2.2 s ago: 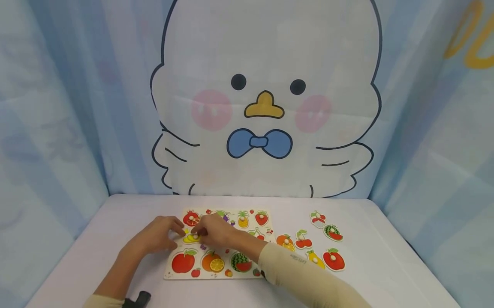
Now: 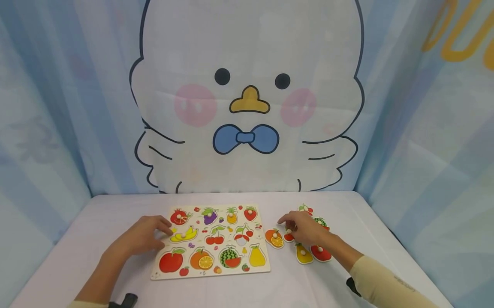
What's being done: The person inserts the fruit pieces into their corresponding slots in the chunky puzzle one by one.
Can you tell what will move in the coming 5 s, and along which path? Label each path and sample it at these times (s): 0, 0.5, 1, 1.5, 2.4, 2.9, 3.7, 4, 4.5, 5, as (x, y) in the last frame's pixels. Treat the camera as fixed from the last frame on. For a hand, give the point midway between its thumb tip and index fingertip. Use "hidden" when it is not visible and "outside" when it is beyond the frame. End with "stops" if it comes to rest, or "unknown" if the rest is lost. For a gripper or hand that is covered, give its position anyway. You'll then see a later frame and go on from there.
red cherries puzzle piece: (290, 236) (292, 234) (282, 230) (253, 233) (220, 236) (214, 237) stops
right hand: (286, 228) (288, 230) (280, 225) (252, 228) (219, 232) (214, 232) (214, 233) (216, 232) (232, 229) (254, 225)

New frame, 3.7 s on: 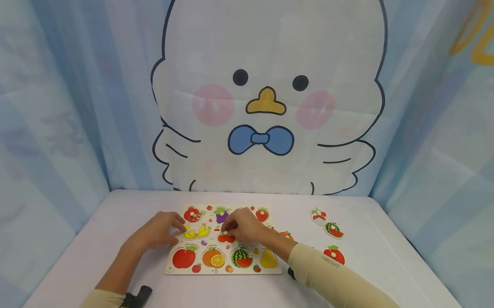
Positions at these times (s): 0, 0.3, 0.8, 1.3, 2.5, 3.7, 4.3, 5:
red and white lychee puzzle piece: (319, 216) (319, 216) (319, 216) (319, 216) (319, 216) (315, 215) (293, 219) (268, 231)
right hand: (226, 232) (228, 231) (244, 229) (266, 227) (313, 215) (314, 210) (293, 214) (270, 224)

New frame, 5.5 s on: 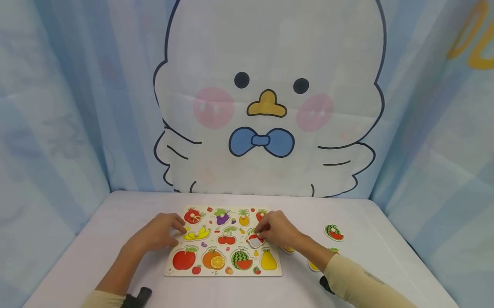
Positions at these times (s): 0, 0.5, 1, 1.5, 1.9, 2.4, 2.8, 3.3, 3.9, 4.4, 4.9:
red apple puzzle piece: (335, 258) (335, 258) (335, 258) (335, 258) (335, 258) (335, 258) (335, 258) (336, 258) (328, 250) (287, 248) (246, 252)
right hand: (257, 233) (254, 234) (255, 233) (267, 226) (293, 230) (324, 252) (334, 257) (336, 255) (326, 246) (286, 244) (245, 247)

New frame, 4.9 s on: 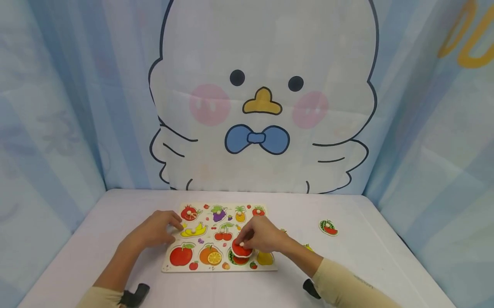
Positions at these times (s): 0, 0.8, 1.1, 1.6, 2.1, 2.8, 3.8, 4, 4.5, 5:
red apple puzzle piece: (242, 248) (191, 254) (183, 256) stops
right hand: (241, 243) (191, 250) (183, 251) (178, 249) (178, 248) (179, 249) (208, 237) (226, 232) (270, 227) (284, 233)

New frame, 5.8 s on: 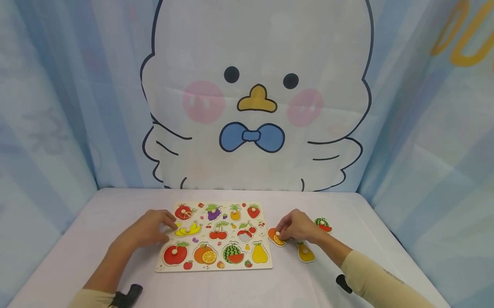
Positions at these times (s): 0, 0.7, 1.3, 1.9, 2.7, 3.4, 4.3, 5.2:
orange fruit puzzle piece: (277, 236) (264, 238) (231, 248) (207, 254) stops
right hand: (279, 233) (267, 234) (234, 243) (210, 250) (207, 249) (224, 246) (300, 223) (322, 221)

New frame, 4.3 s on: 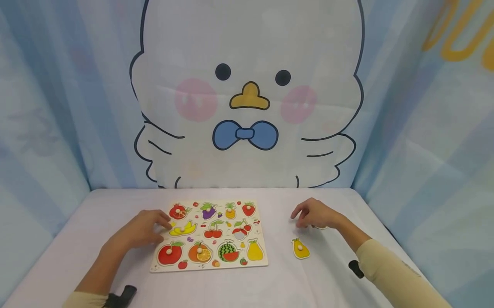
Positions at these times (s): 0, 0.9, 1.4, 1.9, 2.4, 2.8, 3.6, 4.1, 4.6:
watermelon puzzle piece: hidden (318, 221) (317, 221) (303, 221) (283, 228) (268, 238) (237, 251) (228, 252) (228, 252)
right hand: (294, 221) (317, 218) (318, 218) (303, 217) (283, 223) (268, 233) (239, 247) (228, 249) (227, 249)

